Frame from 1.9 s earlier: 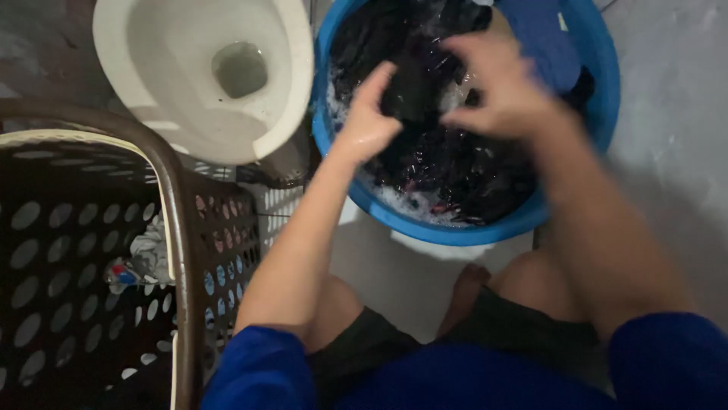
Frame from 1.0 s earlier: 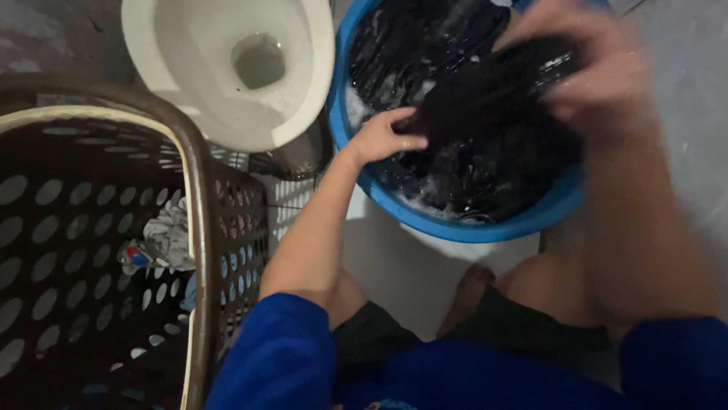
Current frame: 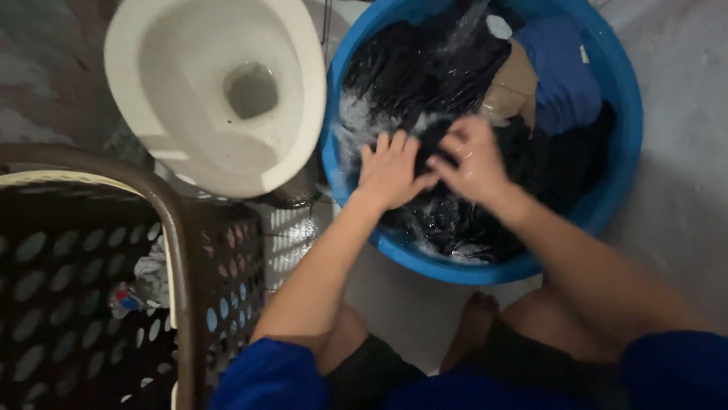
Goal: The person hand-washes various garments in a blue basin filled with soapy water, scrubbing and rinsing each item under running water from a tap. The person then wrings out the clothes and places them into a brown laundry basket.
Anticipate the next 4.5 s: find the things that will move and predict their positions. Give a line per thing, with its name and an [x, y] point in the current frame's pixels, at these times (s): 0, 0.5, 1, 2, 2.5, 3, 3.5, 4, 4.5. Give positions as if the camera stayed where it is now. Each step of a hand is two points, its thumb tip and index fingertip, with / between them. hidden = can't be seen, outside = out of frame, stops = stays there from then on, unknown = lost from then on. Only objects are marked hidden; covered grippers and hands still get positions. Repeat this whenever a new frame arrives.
black garment: [432, 150] [427, 161] [460, 114] [424, 164] [424, 91] [437, 74] [411, 114] [437, 144] [448, 206]
left hand: [429, 184]/[410, 154] [409, 204]/[399, 152] [382, 102]/[419, 104] [420, 211]/[410, 173] [379, 96]/[391, 69] [377, 98]/[390, 69] [377, 100]/[385, 62] [394, 89]/[412, 104] [472, 163]/[474, 171]
right hand: [436, 165]/[445, 148] [448, 143]/[440, 135] [580, 56]/[506, 62] [424, 160]/[431, 154] [506, 148]/[502, 84] [475, 106]/[495, 53] [488, 139]/[438, 117] [482, 112]/[471, 109] [444, 250]/[432, 240]

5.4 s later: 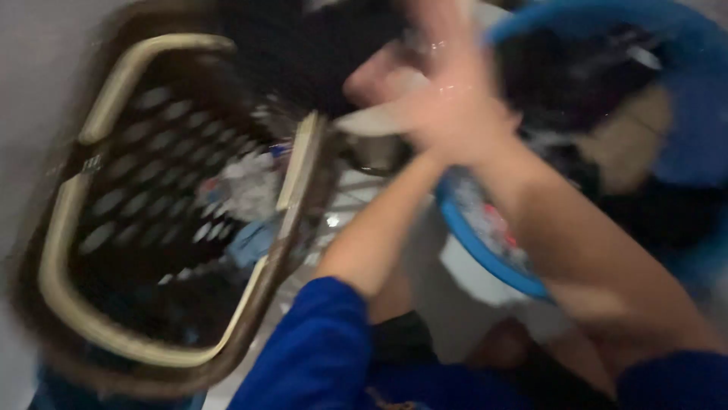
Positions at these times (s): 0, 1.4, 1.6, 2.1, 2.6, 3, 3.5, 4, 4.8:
black garment with orange trim and white print: [498, 222] [697, 90] [581, 144] [503, 210] outside [670, 98] [504, 187] [542, 169] [615, 123]
left hand: [490, 158]/[483, 143] [587, 136]/[583, 97] [518, 172]/[538, 150] [490, 217]/[497, 195] [612, 215]/[610, 128] [587, 106]/[582, 73] [487, 211]/[496, 182] [529, 164]/[560, 140] [538, 49]/[571, 47]
right hand: [384, 54]/[409, 8] outside [581, 175]/[626, 129] [506, 217]/[511, 202] outside outside [516, 210]/[520, 183] [531, 194]/[564, 136] [700, 176]/[709, 163]

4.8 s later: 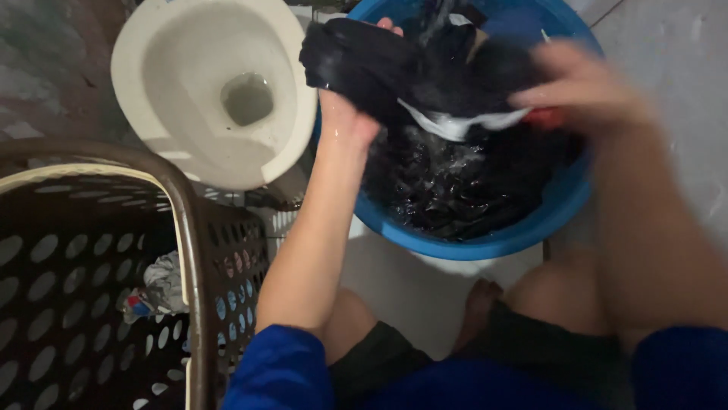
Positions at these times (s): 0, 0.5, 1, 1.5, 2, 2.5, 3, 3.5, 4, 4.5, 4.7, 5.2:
black garment with orange trim and white print: [438, 82] [405, 75] [473, 60] [409, 85] [461, 106] [440, 65] [396, 70] [395, 81] [432, 117] [416, 158] [421, 184] [322, 91]
left hand: [344, 48]/[369, 35] [354, 53]/[382, 38] [442, 156]/[397, 57] [419, 101]/[427, 68] [455, 143]/[445, 111] [457, 129]/[446, 110] [375, 75]/[404, 65] [333, 76]/[368, 51] [382, 70]/[420, 59] [434, 117]/[438, 127] [439, 161]/[430, 155] [399, 85]/[393, 81]
right hand: [508, 102]/[512, 88] [417, 155]/[424, 78] [506, 26]/[486, 9] [487, 53]/[442, 64] [476, 54]/[465, 75] [479, 71]/[458, 48] [433, 106]/[448, 53] [421, 132]/[414, 98] [440, 88]/[403, 97] [401, 209]/[401, 203] [405, 242]/[404, 238] [310, 72]/[327, 55]

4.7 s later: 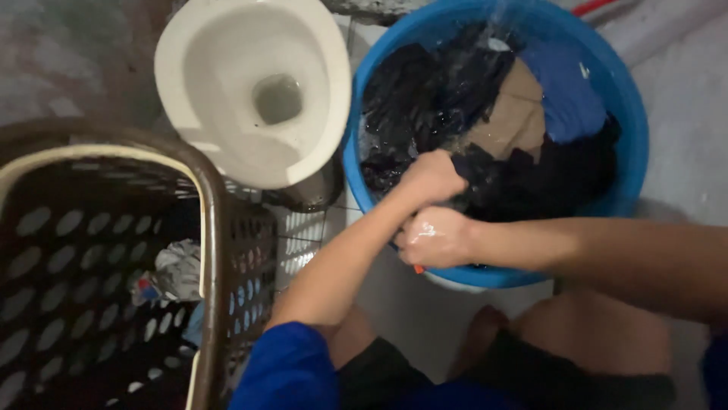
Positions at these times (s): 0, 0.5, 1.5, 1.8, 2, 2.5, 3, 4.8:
black garment with orange trim and white print: [438, 205] [372, 99] [164, 290] stops
black garment: hidden [450, 237] [470, 212] [527, 139] [560, 118] [440, 137] [528, 179] [435, 139]
left hand: [458, 184]/[448, 177] [427, 107]/[420, 102] [404, 219]/[410, 194] [427, 218]/[436, 162] [460, 184]/[456, 174] [383, 77]/[392, 74] [478, 217]/[492, 140] [402, 112]/[433, 117]
right hand: [416, 260]/[415, 256] [351, 89]/[369, 74] [438, 219]/[434, 201] [547, 130]/[534, 118] [642, 70]/[629, 71] [490, 226]/[484, 168] [555, 149]/[553, 128] [455, 143]/[446, 130]

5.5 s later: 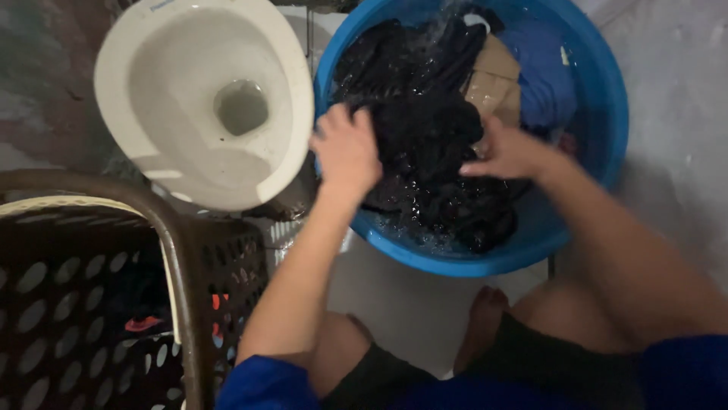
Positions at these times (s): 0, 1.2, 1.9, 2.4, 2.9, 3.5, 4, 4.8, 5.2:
black garment: [415, 137] [417, 129] [426, 182] [426, 178] [541, 52] [455, 93] [484, 87] [419, 107] [433, 158]
left hand: [388, 160]/[376, 114] [355, 93]/[401, 88] [396, 200]/[395, 141] [412, 211]/[412, 162] [434, 132]/[410, 101] [415, 81]/[457, 63] [415, 113]/[418, 80] [361, 89]/[382, 49] [445, 151]/[457, 122]
right hand: [459, 170]/[471, 108] [470, 124]/[465, 90] [466, 207]/[446, 160] [439, 188]/[441, 171] outside [401, 197]/[417, 133] [517, 88]/[478, 67] [474, 162]/[450, 136] [463, 127]/[421, 129]

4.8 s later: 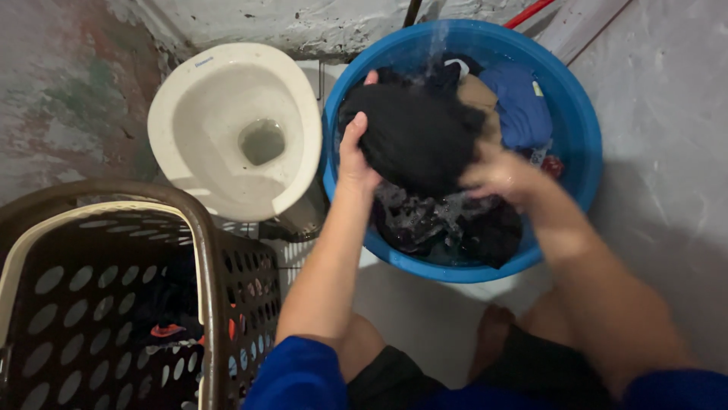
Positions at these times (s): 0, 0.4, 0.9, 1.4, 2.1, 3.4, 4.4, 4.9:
black garment: [415, 137] [428, 177] [445, 150] [450, 236] [268, 109] [165, 294] stops
blue garment: [518, 105] [518, 105] [518, 105] [518, 105] [518, 105] [538, 128] [410, 219] [415, 165]
left hand: [363, 119]/[380, 90] [428, 161]/[439, 140] [397, 118]/[421, 127] [472, 209]/[468, 192] [372, 131]/[392, 130] [460, 205]/[441, 124] [384, 230]/[391, 212] [360, 152]/[370, 127]
right hand: [463, 178]/[442, 159] [450, 149]/[415, 152] [459, 154]/[469, 125] [452, 292]/[424, 277] [263, 85]/[272, 31] [589, 142]/[568, 97] [427, 217]/[422, 209] [467, 197]/[474, 180]

